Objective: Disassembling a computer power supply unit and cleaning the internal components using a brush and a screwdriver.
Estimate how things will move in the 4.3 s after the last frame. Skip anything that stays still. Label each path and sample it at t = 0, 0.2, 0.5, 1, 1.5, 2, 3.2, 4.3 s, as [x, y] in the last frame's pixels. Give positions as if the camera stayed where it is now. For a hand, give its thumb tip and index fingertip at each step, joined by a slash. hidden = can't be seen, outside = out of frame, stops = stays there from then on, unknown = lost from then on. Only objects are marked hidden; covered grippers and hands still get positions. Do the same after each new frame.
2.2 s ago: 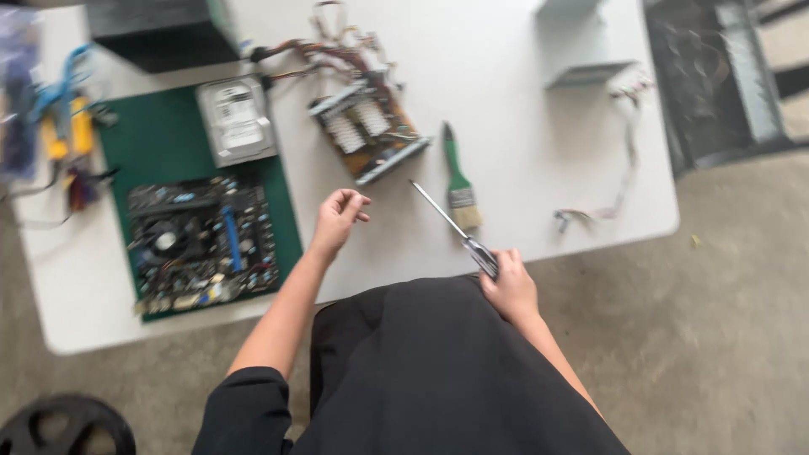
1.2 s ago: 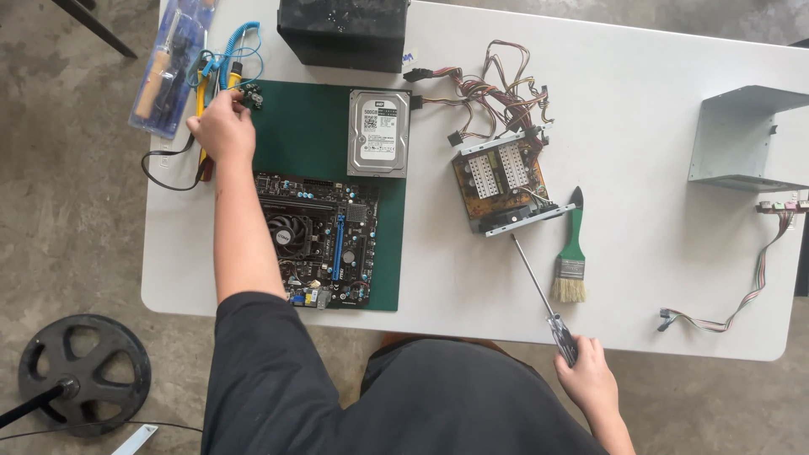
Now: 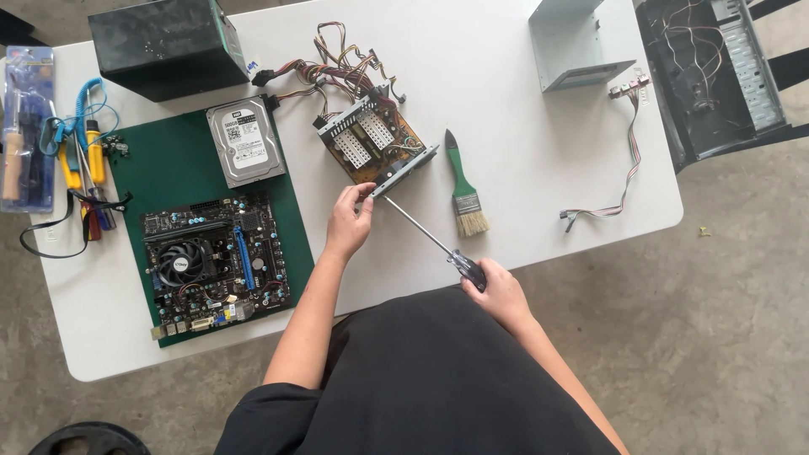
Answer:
long screwdriver with clear and black handle: [440, 246] [439, 246] [436, 247] [432, 251] [434, 252] [436, 245] [432, 264] [418, 281]
left hand: [370, 197]/[376, 185] [369, 196]/[376, 184] [369, 196]/[374, 186] [369, 198]/[375, 187] [370, 199]/[375, 187] [370, 198]/[375, 188] [358, 213]/[360, 213] [89, 155]/[91, 151]
right hand: [463, 282]/[474, 272] [462, 283]/[472, 273] [459, 284]/[467, 280] [458, 282]/[447, 285] [460, 288]/[460, 264] [471, 284]/[471, 246] [463, 301]/[465, 273] [446, 308]/[444, 291]

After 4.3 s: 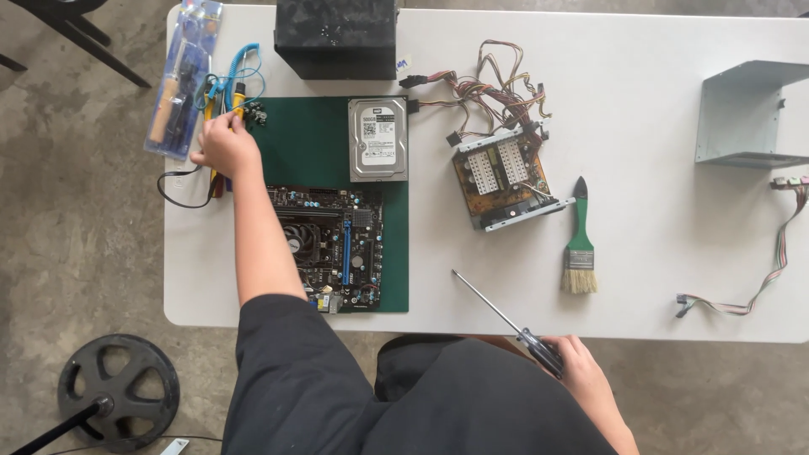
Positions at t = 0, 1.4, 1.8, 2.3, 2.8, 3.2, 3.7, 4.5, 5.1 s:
long screwdriver with clear and black handle: [512, 326] [546, 279] [542, 281] [538, 277] [533, 279] [543, 274] [536, 277] [537, 282] [545, 278]
left hand: [233, 117]/[234, 112] [524, 225]/[529, 201] stops
right hand: [538, 365]/[537, 345] [568, 325]/[573, 306] [562, 323]/[566, 305] [553, 326]/[563, 307] [548, 320]/[551, 305] [568, 328]/[575, 297] [550, 327]/[563, 314] [557, 327]/[559, 316] [561, 330]/[573, 313]

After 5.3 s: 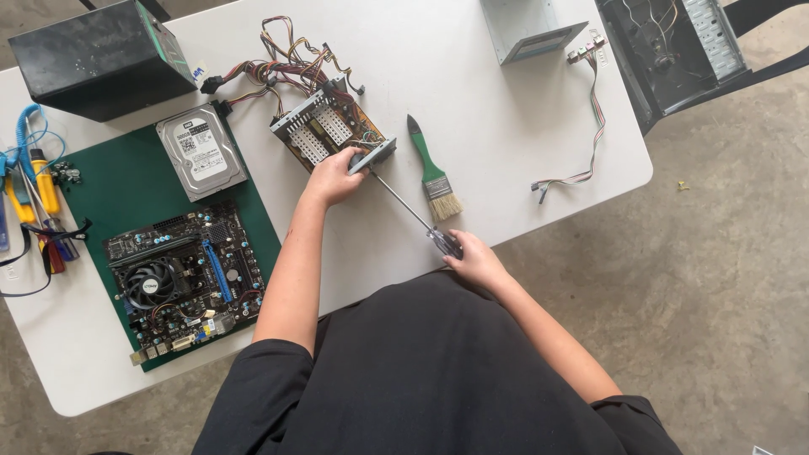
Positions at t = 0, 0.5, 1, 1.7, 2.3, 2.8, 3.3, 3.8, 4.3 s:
long screwdriver with clear and black handle: [421, 222] [423, 217] [432, 220] [412, 246] [385, 252] [375, 246] stops
green-handled paintbrush: [432, 171] [432, 171] [432, 171] [432, 171] [432, 171] [433, 168] [440, 188] [482, 196] [474, 194]
black power supply cooling fan: hidden hidden hidden hidden hidden hidden [358, 169] [338, 168] [336, 169]
left hand: [367, 174]/[364, 153] [368, 174]/[365, 153] [356, 197]/[357, 184] [179, 193]/[185, 194] [38, 197]/[30, 190] [280, 234]/[275, 217] [338, 182]/[338, 175] [319, 164]/[324, 168] [341, 167]/[322, 167]
right hand: [446, 258]/[450, 230] [452, 253]/[454, 226] [458, 258]/[457, 231] [446, 271]/[435, 247] [421, 268]/[408, 245] [406, 212]/[406, 187] [437, 204]/[445, 187] [477, 198]/[482, 197] [463, 197]/[471, 189]

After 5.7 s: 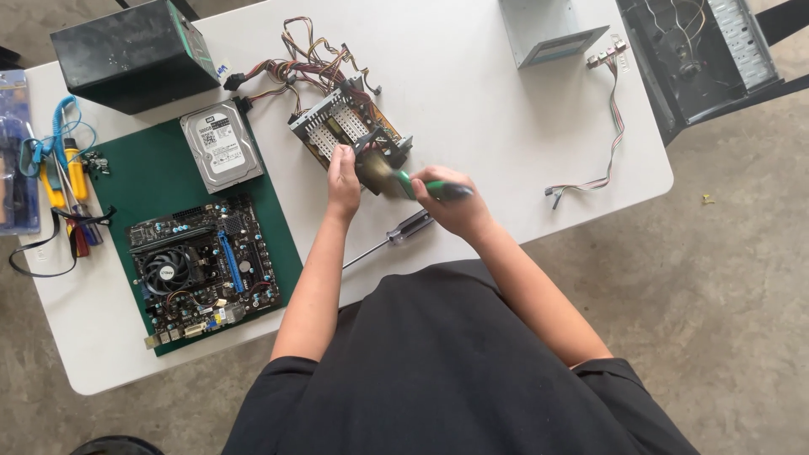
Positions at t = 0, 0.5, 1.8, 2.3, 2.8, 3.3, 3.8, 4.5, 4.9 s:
green-handled paintbrush: [420, 187] [417, 199] [424, 207] [427, 199] [432, 191] [435, 188] [410, 192] [408, 202] [411, 191]
right hand: [412, 181]/[410, 185] [406, 196]/[406, 200] [417, 205]/[421, 196] [411, 197]/[422, 196] [421, 188]/[424, 171] [420, 185]/[413, 185] [404, 203]/[391, 181] [391, 201]/[387, 198] [398, 198]/[392, 181]

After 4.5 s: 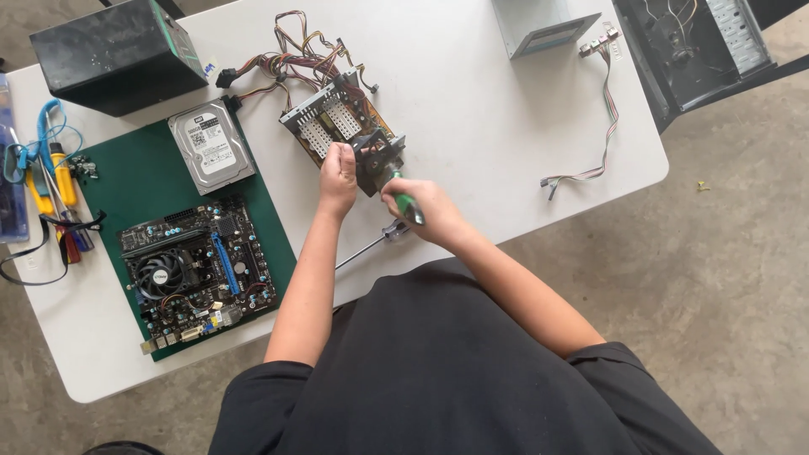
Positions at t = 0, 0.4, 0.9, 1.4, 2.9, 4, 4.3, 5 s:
green-handled paintbrush: [402, 198] [404, 188] [430, 205] [416, 199] [416, 147] [436, 153] [431, 178] [441, 155]
left hand: [348, 142]/[357, 155] [347, 144]/[355, 158] [343, 143]/[355, 156] [342, 141]/[354, 155] [356, 145]/[358, 130] stops
right hand: [385, 198]/[380, 195] [392, 195]/[385, 177] [427, 221]/[424, 201] [413, 217]/[408, 192] [415, 159]/[410, 154] [423, 154]/[413, 141] [423, 177]/[412, 173] [423, 148]/[414, 145]

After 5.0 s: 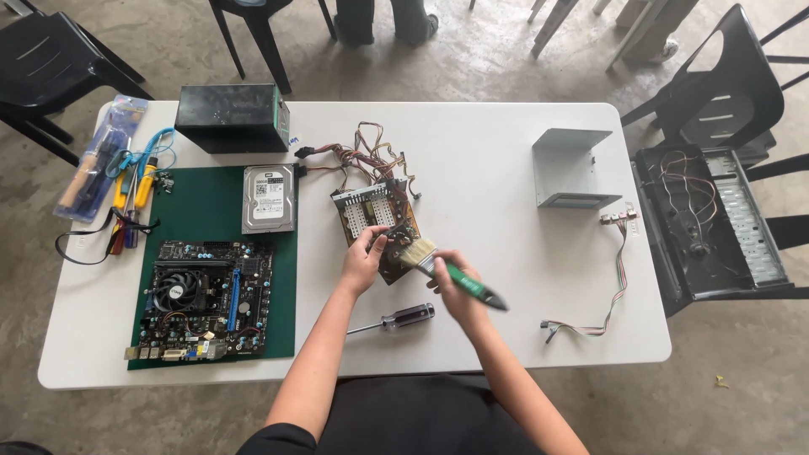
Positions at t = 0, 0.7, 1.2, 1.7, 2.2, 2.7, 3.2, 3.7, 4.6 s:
green-handled paintbrush: [451, 272] [428, 294] [428, 282] [419, 292] [479, 278] [413, 301] [461, 301] [426, 291] [422, 271]
right hand: [438, 261]/[431, 255] [409, 290]/[418, 271] [408, 283]/[414, 266] [399, 292]/[405, 277] [460, 266]/[461, 260] [399, 299]/[403, 286] [437, 301]/[437, 293] [406, 291]/[413, 281] [418, 277]/[402, 256]

